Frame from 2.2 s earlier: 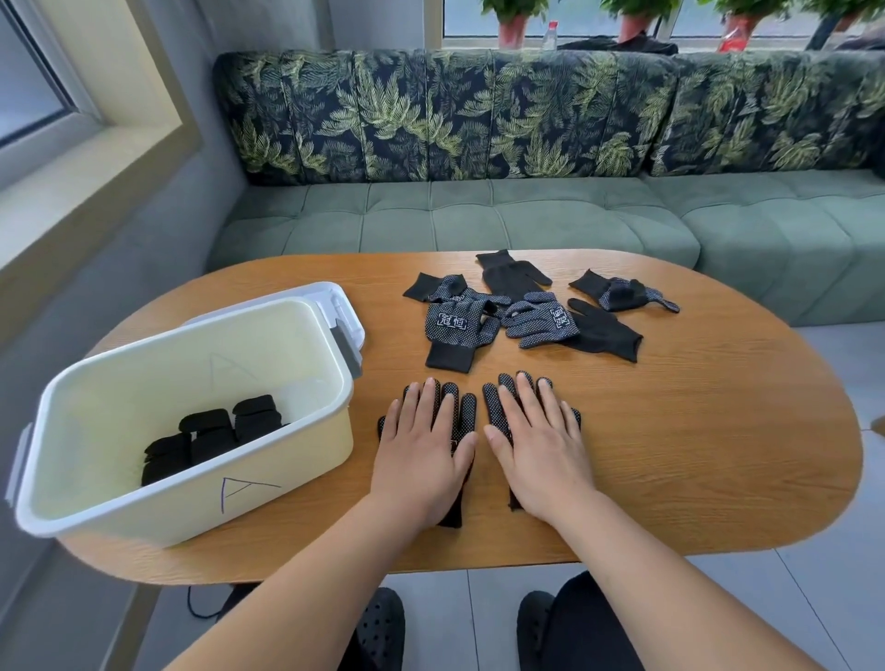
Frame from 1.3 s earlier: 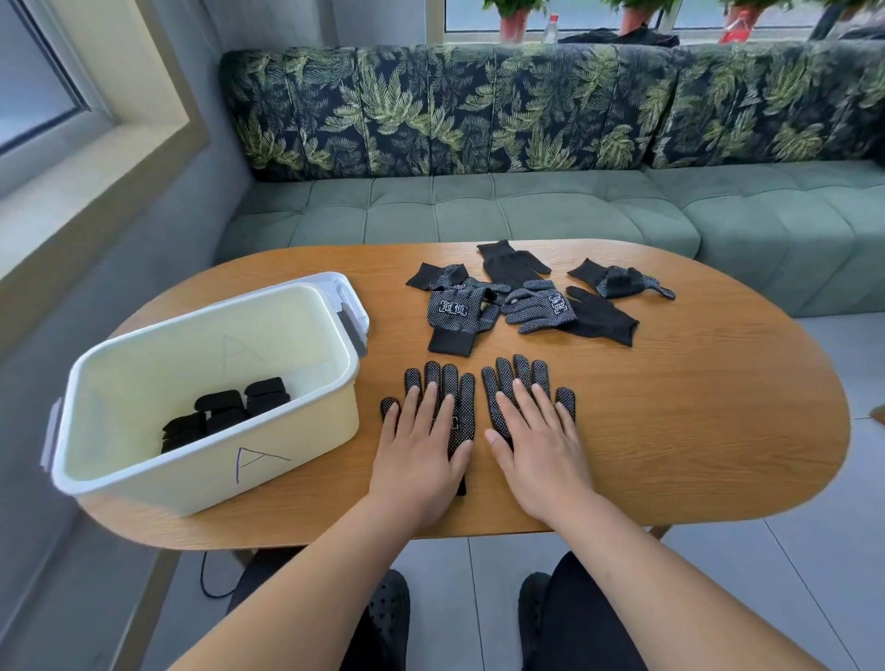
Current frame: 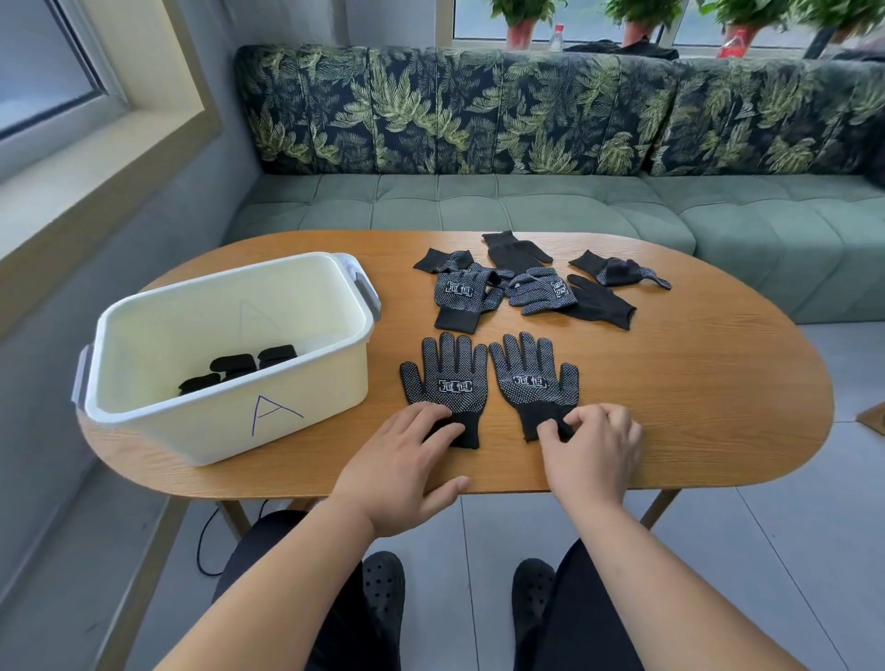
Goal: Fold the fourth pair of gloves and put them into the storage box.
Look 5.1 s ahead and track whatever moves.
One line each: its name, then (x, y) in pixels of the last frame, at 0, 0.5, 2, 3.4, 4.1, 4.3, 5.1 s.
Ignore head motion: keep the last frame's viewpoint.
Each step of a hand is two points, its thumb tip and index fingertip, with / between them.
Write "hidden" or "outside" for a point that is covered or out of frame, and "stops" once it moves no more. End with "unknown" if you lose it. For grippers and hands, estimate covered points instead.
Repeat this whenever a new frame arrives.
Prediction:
black dotted glove: (532, 385) (550, 379) (488, 384) (478, 391) stops
left hand: (464, 474)/(455, 425) (473, 491)/(475, 425) (471, 491)/(467, 432) (471, 492)/(463, 445) (471, 491)/(460, 444) (470, 490)/(458, 444) (471, 465)/(450, 421)
right hand: (549, 421)/(565, 424) (579, 400)/(595, 396) (501, 421)/(490, 408) (512, 442)/(497, 427) (483, 412)/(471, 392) (464, 386)/(465, 360) (458, 370)/(463, 342)

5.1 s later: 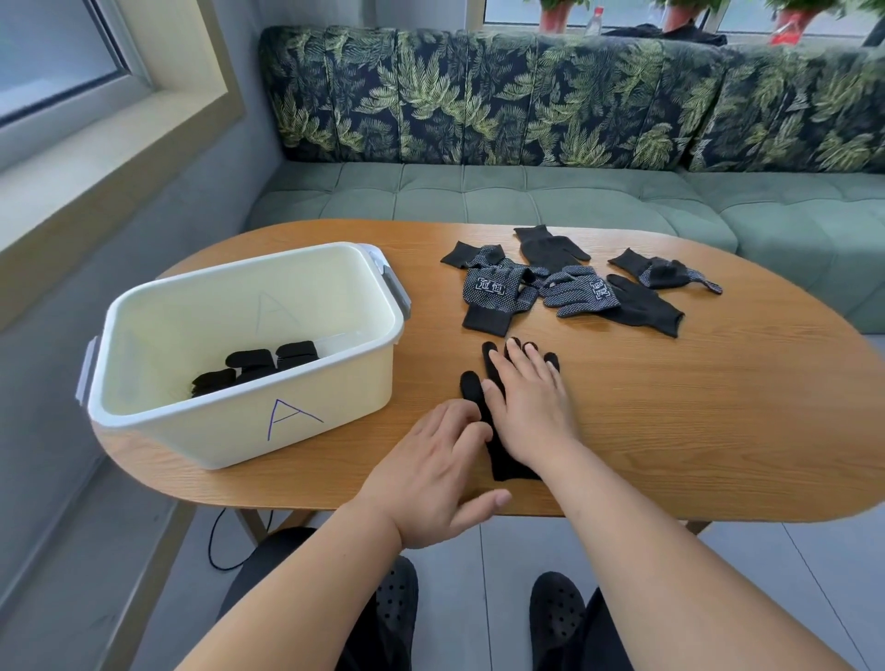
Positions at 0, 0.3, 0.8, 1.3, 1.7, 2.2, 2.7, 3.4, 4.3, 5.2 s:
black dotted glove: (509, 419) (509, 419) (509, 419) (537, 427) (536, 426) (534, 423) (528, 418) stops
left hand: (506, 486)/(481, 433) (502, 473)/(488, 424) (499, 472)/(490, 431) (512, 467)/(507, 428) (511, 466)/(506, 437) (503, 459)/(503, 441) (514, 471)/(500, 445) (488, 442)/(492, 430) (487, 439)/(501, 425) (486, 439)/(492, 415)
right hand: (490, 376)/(495, 345) (523, 420)/(529, 376) (537, 452)/(539, 442) (547, 451)/(548, 453) (537, 458)/(542, 457) (542, 460)/(543, 457) (541, 453)/(543, 448) (544, 454)/(539, 431) (545, 437)/(533, 425) (540, 451)/(538, 425)

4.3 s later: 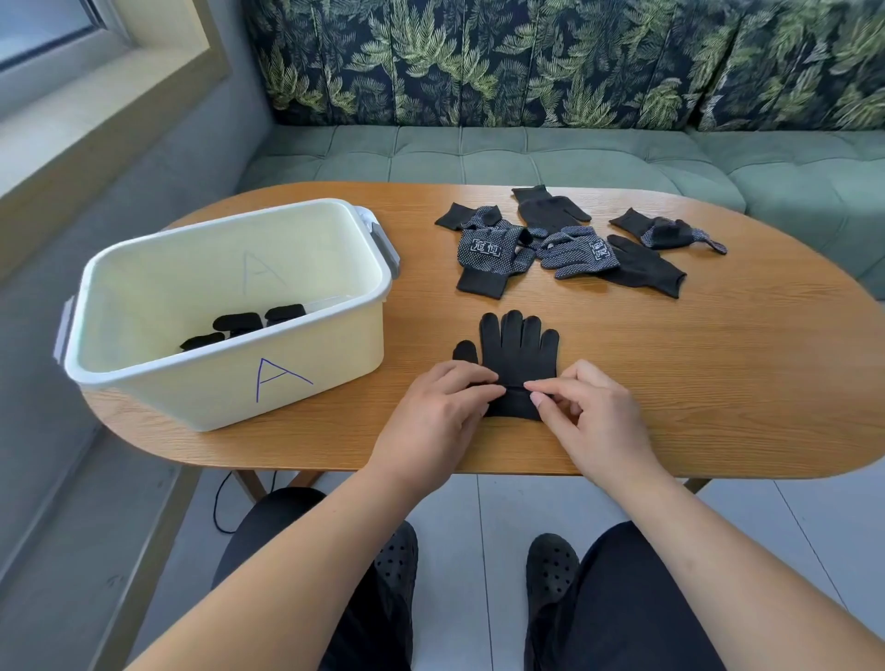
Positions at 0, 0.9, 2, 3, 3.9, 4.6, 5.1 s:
black dotted glove: (512, 365) (509, 363) (514, 368) (511, 383) (518, 371) (505, 361) (506, 359)
left hand: (480, 400)/(495, 386) (479, 399)/(485, 375) (494, 404)/(498, 372) (480, 389)/(482, 363) (507, 436)/(508, 377) (509, 423)/(496, 352) (509, 409)/(494, 343)
right hand: (539, 397)/(527, 385) (534, 411)/(532, 385) (548, 390)/(543, 364) (546, 397)/(538, 360) (563, 379)/(553, 354) (523, 407)/(517, 351) (518, 400)/(520, 340)

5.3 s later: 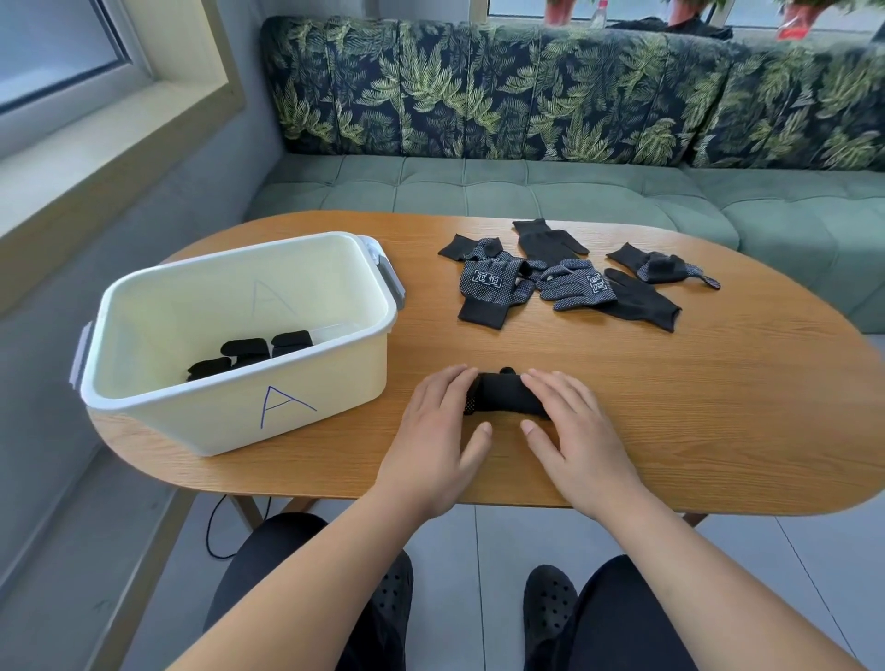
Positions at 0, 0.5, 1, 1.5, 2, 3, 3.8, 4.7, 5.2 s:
black dotted glove: (505, 393) (513, 406) (523, 392) (515, 326) (407, 250) (332, 311) (311, 348) (329, 338) (339, 332)
black dotted glove: (506, 392) (514, 405) (523, 389) (517, 324) (409, 248) (333, 311) (311, 348) (329, 337) (339, 331)
left hand: (485, 418)/(475, 367) (484, 408)/(482, 407) (523, 390)/(501, 375) (507, 320)/(490, 315) (396, 239)/(383, 239) (263, 319)/(288, 319) (283, 364)/(300, 350) (337, 268)/(350, 249) (491, 309)/(502, 297)
right hand: (528, 418)/(526, 373) (538, 409)/(529, 392) (542, 404)/(546, 390) (569, 312)/(548, 321) (414, 229)/(424, 202) (350, 325)/(332, 313) (345, 338)/(337, 338) (397, 241)/(360, 249) (537, 333)/(507, 322)

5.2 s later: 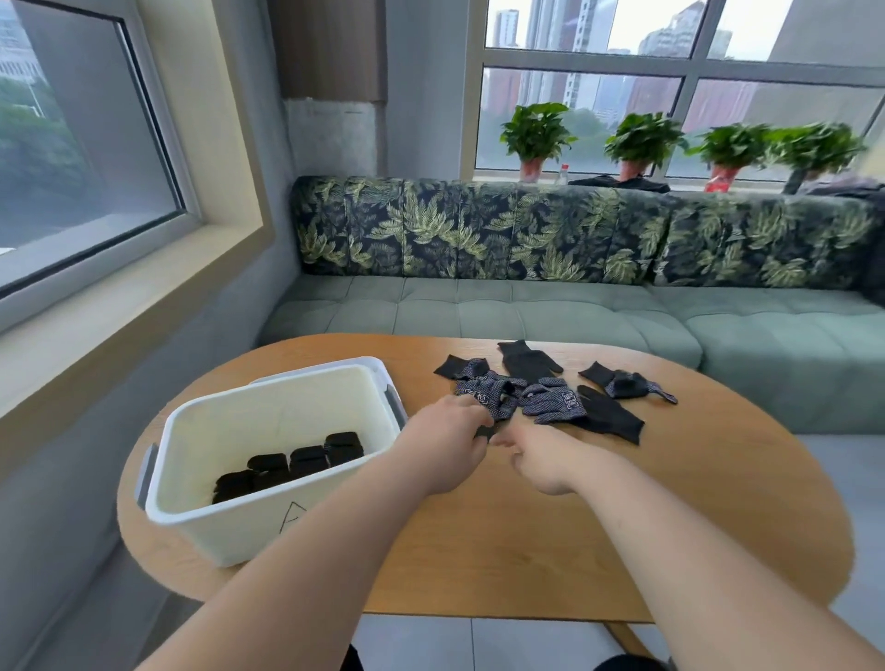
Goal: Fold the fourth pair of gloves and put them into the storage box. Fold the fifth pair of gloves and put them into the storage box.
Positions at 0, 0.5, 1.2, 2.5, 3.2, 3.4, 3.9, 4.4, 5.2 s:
black dotted glove: (484, 398) (484, 398) (455, 430) (435, 433) (443, 442) (442, 460) (441, 481) stops
black dotted glove: (472, 369) (472, 369) (472, 369) (490, 392) (517, 439) (525, 448) (539, 413) (533, 481) (529, 471)
left hand: (477, 434)/(486, 422) (501, 464)/(493, 427) (483, 461)/(474, 469) (468, 468)/(455, 464) (468, 476)/(461, 476) (467, 498)/(460, 496) (466, 511)/(457, 513) (461, 509)/(458, 483) (479, 480)/(458, 440)
right hand: (516, 452)/(492, 440) (524, 467)/(512, 440) (507, 440)/(523, 423) (474, 427)/(485, 399) (517, 485)/(517, 474) (529, 473)/(529, 465) (565, 382)/(551, 376) (524, 490)/(516, 497) (509, 477)/(518, 446)

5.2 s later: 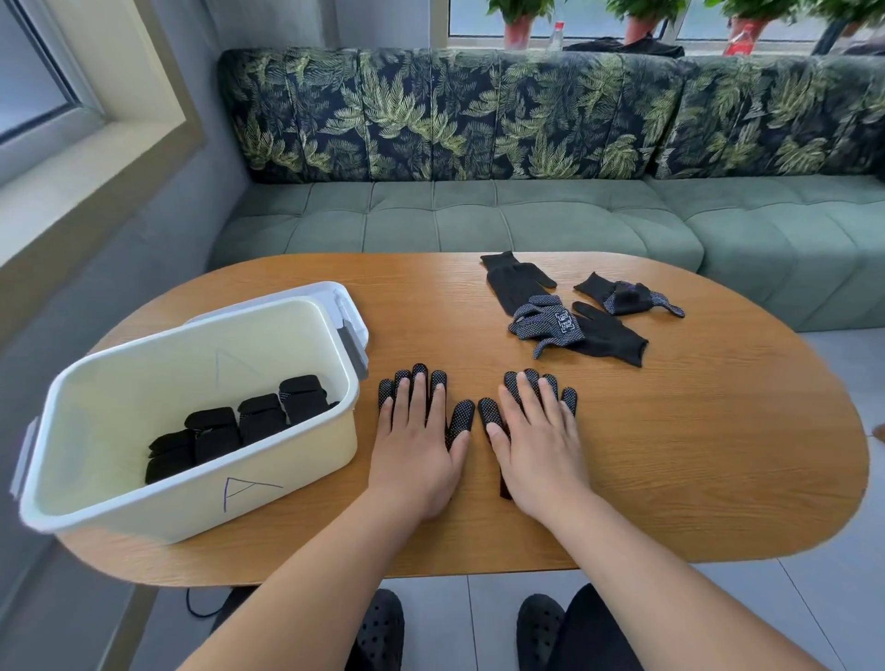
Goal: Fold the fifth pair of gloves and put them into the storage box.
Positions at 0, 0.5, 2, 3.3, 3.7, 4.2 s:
black dotted glove: (419, 419) (419, 419) (419, 419) (557, 452) (577, 451) (563, 452)
left hand: (461, 423)/(436, 377) (469, 429)/(431, 384) (451, 500)/(443, 484) (486, 483)/(478, 426) (482, 484)/(474, 434) (461, 502)/(460, 457)
right hand: (496, 419)/(506, 381) (489, 426)/(503, 384) (503, 484)/(496, 466) (624, 429)/(593, 451) (644, 429)/(612, 448) (622, 419)/(600, 463)

